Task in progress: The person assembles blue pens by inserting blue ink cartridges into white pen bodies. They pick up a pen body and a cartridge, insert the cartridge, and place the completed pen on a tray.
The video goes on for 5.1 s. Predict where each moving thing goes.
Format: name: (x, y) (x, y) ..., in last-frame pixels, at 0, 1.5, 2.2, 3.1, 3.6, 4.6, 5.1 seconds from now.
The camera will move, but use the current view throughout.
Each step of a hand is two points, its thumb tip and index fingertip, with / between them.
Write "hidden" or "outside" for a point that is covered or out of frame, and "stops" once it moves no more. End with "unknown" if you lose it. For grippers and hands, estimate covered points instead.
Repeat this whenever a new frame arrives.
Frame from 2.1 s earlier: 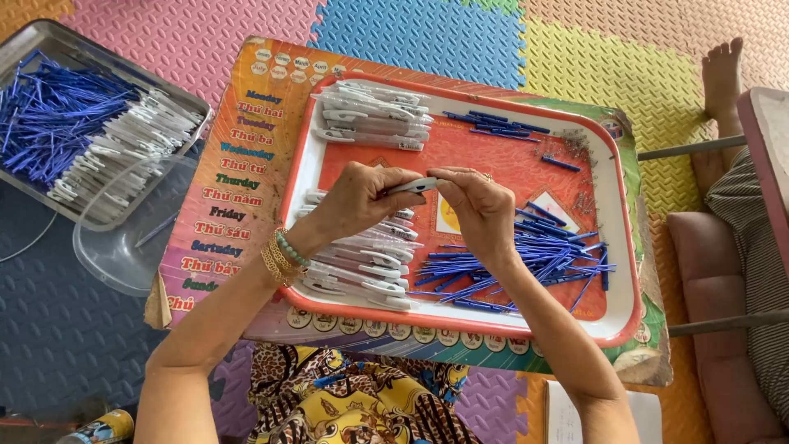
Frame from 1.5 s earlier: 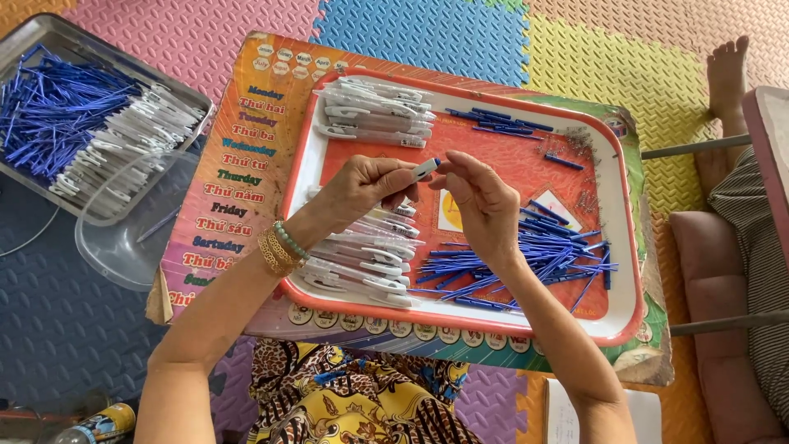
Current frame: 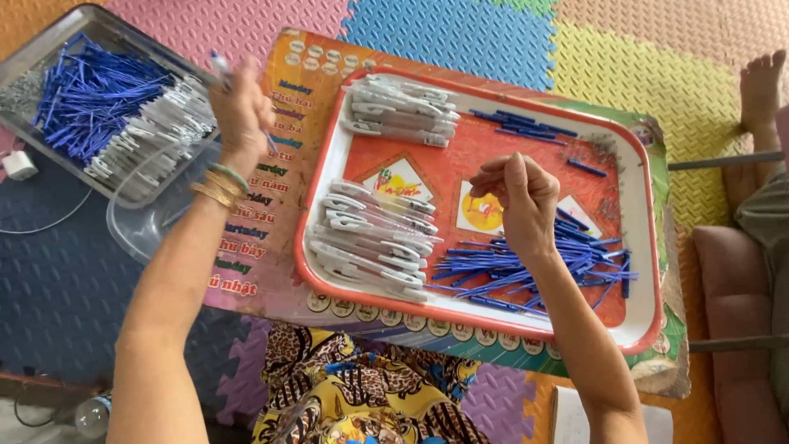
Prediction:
white pen body: (240, 96) (305, 121) (366, 157) (382, 178) (383, 181) (390, 180) (394, 182)
dark blue pen plunger: (216, 55) (311, 53) (380, 97) (407, 128) (407, 130) (400, 128) (406, 131)
blue ink cartridge: hidden (510, 214) (482, 208) (489, 203) (421, 182) (470, 156) (462, 176)
left hand: (252, 57)/(252, 88) (306, 89)/(329, 97) (365, 130)/(390, 123) (387, 179)/(404, 151) (390, 184)/(404, 152) (392, 189)/(402, 150) (398, 190)/(407, 153)
right hand: (514, 162)/(482, 170) (513, 217)/(521, 214) (488, 207)/(486, 202) (495, 209)/(491, 199) (422, 187)/(415, 177) (439, 170)/(431, 163) (417, 174)/(425, 170)

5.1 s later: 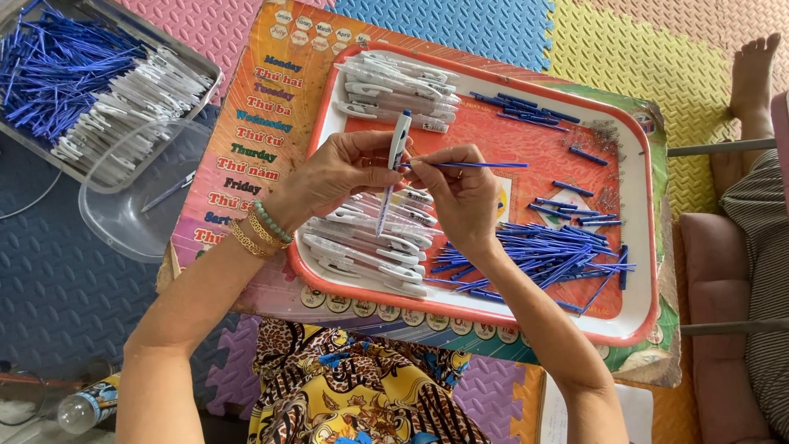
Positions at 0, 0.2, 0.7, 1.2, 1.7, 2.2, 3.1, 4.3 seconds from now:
white pen body: (393, 170) (394, 170) (396, 175) (396, 182) (392, 187) (392, 191) (401, 177) (401, 193)
dark blue pen plunger: (407, 115) (408, 114) (412, 115) (416, 120) (415, 128) (415, 135) hidden (438, 191)
blue ink cartridge: (469, 165) (466, 168) (452, 183) (435, 202) (458, 169) (408, 215) (446, 180) (446, 180)
left hand: (398, 179)/(408, 139) (400, 179)/(410, 137) (405, 179)/(408, 144) (415, 186)/(418, 151) (409, 190)/(414, 156) (416, 192)/(417, 163) (410, 193)/(417, 168) (398, 199)/(423, 177)
right hand: (419, 163)/(428, 158) (418, 164)/(429, 159) (402, 167)/(420, 170) (406, 175)/(408, 182) (408, 171)/(426, 166) (409, 193)/(405, 193) (437, 163)/(432, 158) (433, 195)/(441, 195)

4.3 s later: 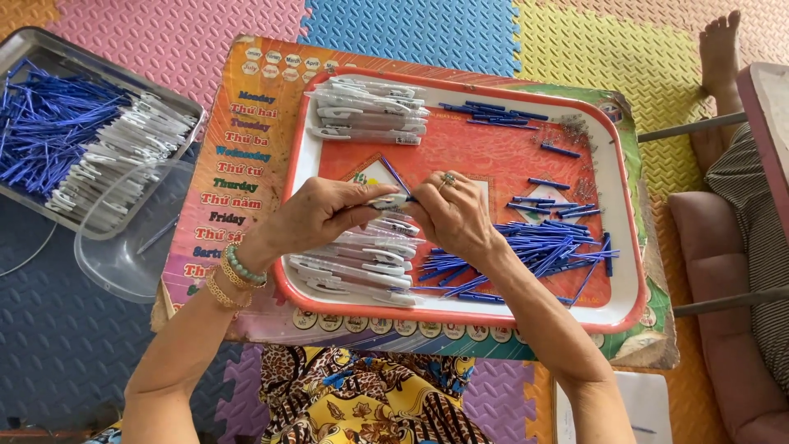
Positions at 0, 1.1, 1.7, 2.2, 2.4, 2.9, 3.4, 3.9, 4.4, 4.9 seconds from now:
white pen body: (376, 205) (327, 179) (321, 181) (345, 180) (353, 177) (327, 164) (314, 139) (375, 171) (379, 171) (366, 146)
dark blue pen plunger: (412, 199) (444, 153) (439, 169) (443, 172) (437, 171) (471, 151) (467, 165) (484, 161) stops
blue ink cartridge: hidden hidden (394, 179) (413, 154) (418, 152) (438, 131) (436, 149) (450, 138) (457, 133) (449, 135)
left hand: (373, 211)/(395, 187) (369, 189)/(385, 169) (359, 190)/(362, 184) (372, 131)/(386, 161) (376, 132)/(391, 160) (349, 151)/(341, 165) (339, 162)/(336, 168) (401, 195)/(390, 185) (404, 191)/(396, 181) (386, 159)/(387, 156)
right hand: (407, 203)/(416, 203) (470, 134)/(461, 135) (452, 140)/(452, 141) (440, 140)/(435, 146) (441, 139)/(435, 147) (483, 113)/(478, 123) (469, 130)/(466, 133) (492, 122)/(488, 125) (502, 118)/(499, 122) (499, 117)/(494, 126)

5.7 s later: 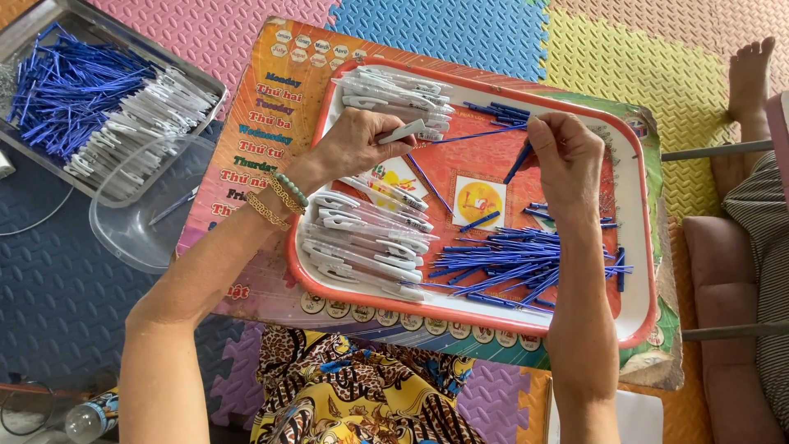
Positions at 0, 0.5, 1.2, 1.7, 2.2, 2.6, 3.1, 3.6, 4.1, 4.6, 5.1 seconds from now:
white pen body: (392, 137) (400, 137) (367, 112) (391, 121) (395, 139) (420, 158) (417, 162) (417, 169) (419, 171) (420, 170) (427, 165)
dark blue pen plunger: (518, 162) (520, 166) (493, 156) (507, 148) (502, 155) (461, 182) (485, 139) (475, 149) (471, 154) (467, 154) (458, 151)
blue ink cartridge: (481, 134) (476, 143) (460, 125) (478, 110) (472, 128) (469, 145) hidden hidden hidden hidden hidden
left hand: (407, 150)/(412, 146) (417, 157)/(417, 146) (395, 122)/(396, 115) (413, 121)/(421, 101) (413, 146)/(426, 126) (436, 169)/(453, 142) (426, 172)/(447, 146) (426, 182)/(447, 152) (429, 186)/(452, 155) (428, 182)/(445, 159) (433, 178)/(443, 159)
right hand: (535, 120)/(528, 127) (537, 130)/(529, 136) (518, 125)/(508, 125) (531, 122)/(522, 124) (528, 123)/(520, 126) (469, 152)/(477, 136) (512, 137)/(508, 121) (500, 144)/(504, 132) (479, 150)/(476, 143) (466, 153)/(466, 143) (466, 155)/(464, 147)

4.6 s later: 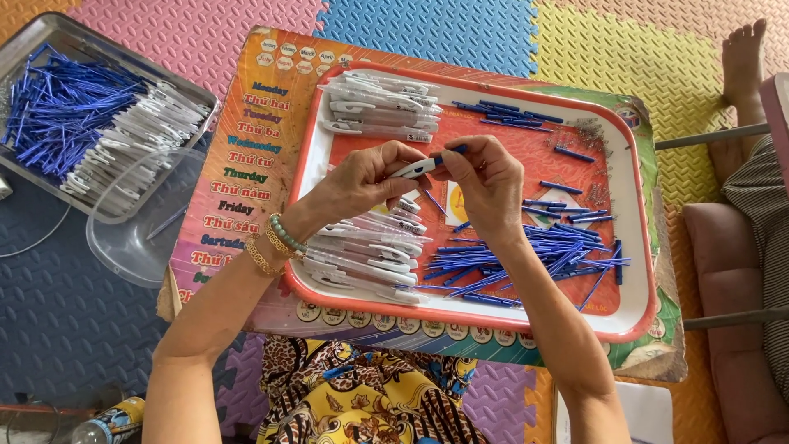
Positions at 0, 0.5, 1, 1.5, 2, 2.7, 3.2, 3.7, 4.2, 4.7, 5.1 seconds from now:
white pen body: (404, 173) (410, 168) (278, 120) (224, 150) (326, 166) (353, 183) (188, 141) (191, 147) (133, 223) (151, 220) (174, 216)
dark blue pen plunger: (449, 154) (440, 151) (299, 67) (244, 105) (350, 112) (388, 134) (194, 96) (189, 109) hidden hidden hidden
blue ink cartridge: (432, 199) (432, 199) (432, 199) (432, 199) (432, 199) (432, 199) (432, 199) (432, 199) (432, 199) (417, 186) (504, 136)
left hand: (412, 184)/(429, 161) (417, 180)/(426, 160) (296, 104)/(313, 92) (223, 120)/(257, 124) (326, 129)/(357, 141) (369, 148)/(378, 174) (172, 121)/(220, 128) (188, 139)/(223, 145) (127, 192)/(136, 197) (187, 128)/(172, 95) (402, 152)/(411, 150)
right hand: (447, 154)/(448, 144) (448, 156)/(446, 148) (428, 168)/(428, 158) (399, 177)/(397, 154) (409, 156)/(402, 127) (400, 153)/(393, 124) (412, 173)/(413, 161) (417, 168)/(416, 162) (422, 184)/(422, 178) (445, 196)/(441, 186) (503, 167)/(506, 153)

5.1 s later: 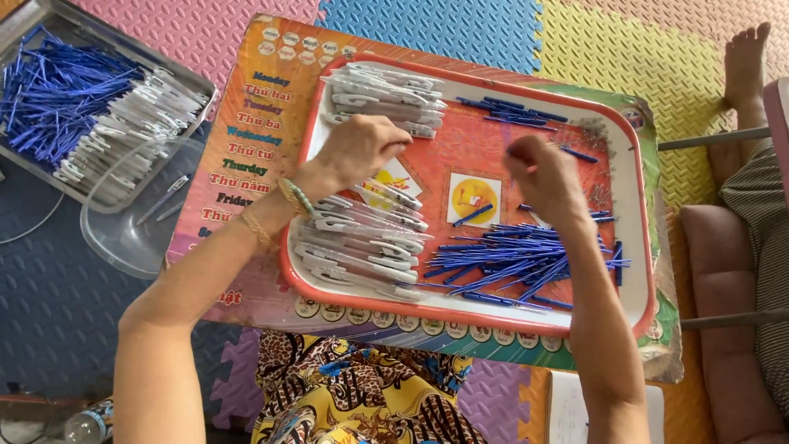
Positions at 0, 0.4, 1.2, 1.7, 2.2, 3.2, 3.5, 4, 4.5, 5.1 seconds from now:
blue ink cartridge: (508, 133) (682, 116) (715, 123) (612, 136) (590, 141) (567, 148) (567, 150) (534, 152) (532, 147) (541, 149)
tiny metal spring: hidden hidden hidden hidden (464, 161) (457, 180) (462, 172) (470, 172) (474, 167) (479, 176)
left hand: (403, 146)/(412, 144) (496, 170)/(498, 166) (531, 149)/(529, 149) (469, 168)/(478, 163) (459, 162)/(463, 163) (446, 184)/(456, 176) (458, 172)/(464, 167) (467, 174)/(471, 166) (474, 172)/(477, 156) (479, 184)/(478, 176)
right hand: (505, 164)/(507, 150) (640, 121)/(650, 125) (647, 132)/(663, 127) (540, 148)/(558, 138) (528, 149)/(544, 145) (514, 158)/(525, 150) (512, 160)/(522, 151) (479, 172)/(480, 165) (480, 165)/(480, 181) (487, 162)/(481, 170)

